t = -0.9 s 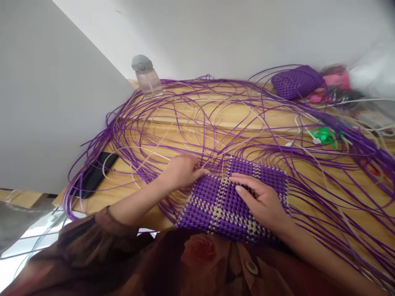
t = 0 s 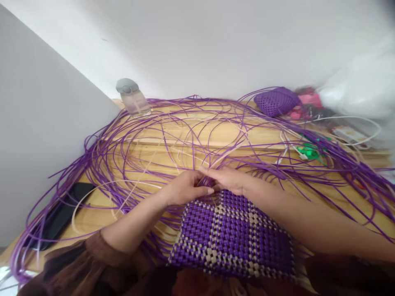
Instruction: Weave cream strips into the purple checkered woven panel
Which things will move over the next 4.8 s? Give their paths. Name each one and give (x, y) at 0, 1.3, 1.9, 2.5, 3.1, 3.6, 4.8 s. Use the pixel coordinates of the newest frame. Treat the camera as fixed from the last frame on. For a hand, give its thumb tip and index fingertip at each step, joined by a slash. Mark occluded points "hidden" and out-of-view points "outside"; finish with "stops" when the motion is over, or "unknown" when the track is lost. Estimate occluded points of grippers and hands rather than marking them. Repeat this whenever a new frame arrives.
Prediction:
purple checkered woven panel: (233, 234) (236, 226) (236, 226) (234, 233) (235, 234) (235, 236) (235, 227)
bunch of long purple strips: (206, 174) (185, 148) (201, 155) (199, 167) (199, 170) (197, 168) (211, 168)
long cream strip: hidden (205, 187) (210, 190) (210, 190) (211, 196) (213, 193) (230, 189)
left hand: (214, 192)/(211, 192) (189, 118)/(190, 120) (197, 110)/(197, 117) (203, 190)/(196, 197) (205, 205)/(208, 201) (205, 210)/(204, 214) (217, 211)/(215, 206)

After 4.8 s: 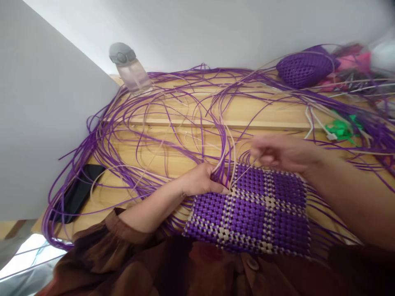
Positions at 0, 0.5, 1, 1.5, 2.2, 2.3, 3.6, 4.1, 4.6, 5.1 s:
purple checkered woven panel: (249, 210) (249, 210) (249, 212) (246, 215) (245, 217) stops
long cream strip: (243, 172) (244, 168) (244, 164) (245, 160) (244, 175) (244, 174) (242, 208) (248, 224) (250, 207) (251, 220)
left hand: (230, 194)/(228, 189) (230, 194)/(230, 189) (231, 195)/(231, 187) (229, 196)/(229, 185) (230, 195)/(230, 185) (230, 196)/(230, 185) (234, 196)/(229, 190) (231, 195)/(225, 192) (234, 195)/(226, 191) (239, 201)/(226, 193)

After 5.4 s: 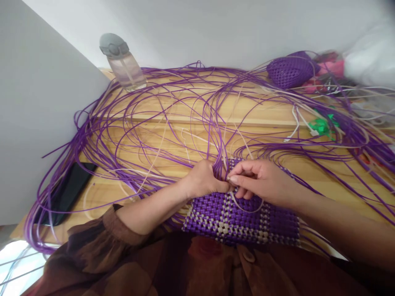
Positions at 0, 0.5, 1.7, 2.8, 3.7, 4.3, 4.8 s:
long cream strip: (247, 210) (244, 214) (246, 217) (250, 219) (248, 217) (248, 224) (248, 224)
left hand: (234, 187)/(223, 184) (231, 187)/(224, 184) (234, 187)/(226, 182) (237, 188)/(230, 180) (237, 181)/(230, 180) (236, 189)/(223, 194) (231, 192)/(235, 190)
right hand: (230, 179)/(230, 180) (227, 177)/(224, 179) (222, 165)/(227, 168) (216, 160)/(218, 155) (245, 177)/(244, 180) (238, 182)/(244, 187) (240, 183)/(243, 189)

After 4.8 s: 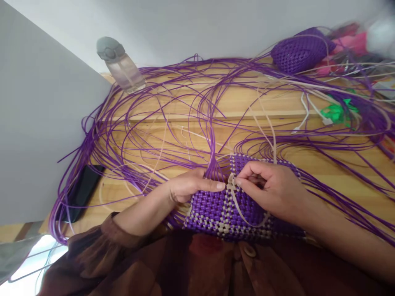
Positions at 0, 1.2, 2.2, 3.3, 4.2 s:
long cream strip: (248, 222) (245, 222) hidden hidden (236, 167)
left hand: (228, 190)/(234, 188) (236, 180)/(230, 178) (235, 181)/(233, 175) (238, 185)/(230, 179) (236, 187)/(236, 177)
right hand: (239, 181)/(243, 187) (245, 182)/(253, 189) unknown

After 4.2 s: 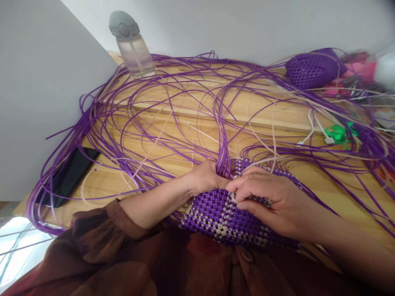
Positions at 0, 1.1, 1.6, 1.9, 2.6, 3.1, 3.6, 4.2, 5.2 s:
purple checkered woven panel: (241, 207) (242, 210) (242, 212) (241, 212) (241, 214) (241, 215) (240, 214) stops
long cream strip: (246, 171) (238, 178) (238, 174) (237, 174) (235, 171) (233, 176) (230, 175) (219, 172) (225, 141)
left hand: (242, 192)/(241, 181) (243, 191)/(234, 182) (243, 192)/(235, 181) (243, 192)/(236, 181) (240, 190)/(234, 182) (236, 190)/(230, 182) (237, 190)/(232, 181) stops
right hand: (243, 205)/(240, 209) (244, 178)/(240, 178) (244, 176)/(246, 184) (242, 176)/(238, 180) (235, 175)/(233, 180) (235, 178)/(230, 186) (230, 175)/(232, 183) (231, 178)/(229, 183) (200, 112)/(210, 135)

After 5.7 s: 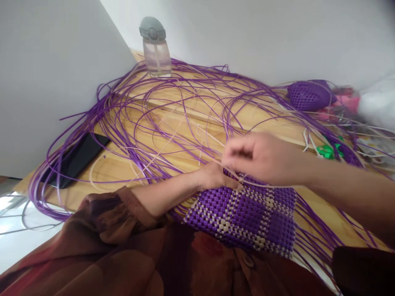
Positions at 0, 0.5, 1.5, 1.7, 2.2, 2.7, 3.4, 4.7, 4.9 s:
purple checkered woven panel: (244, 211) (243, 211) (243, 208) (242, 209) (243, 208) (246, 208) (248, 208) (250, 206) (251, 206)
bunch of long purple strips: (228, 130) (230, 146) (229, 150) (229, 143) (229, 135) (230, 140) (230, 141) (229, 148) (229, 148)
long cream strip: (227, 167) (225, 170) (231, 124) (226, 167) (231, 168) (221, 166) (219, 164) (239, 176) (242, 176)
right hand: (232, 155)/(238, 163) (238, 178)/(240, 183) (231, 109)/(234, 117) (232, 172)/(238, 174) (233, 148)/(235, 152) (230, 170)/(227, 174) (225, 167)/(225, 169) (238, 172)/(235, 174) (247, 177)/(243, 177)

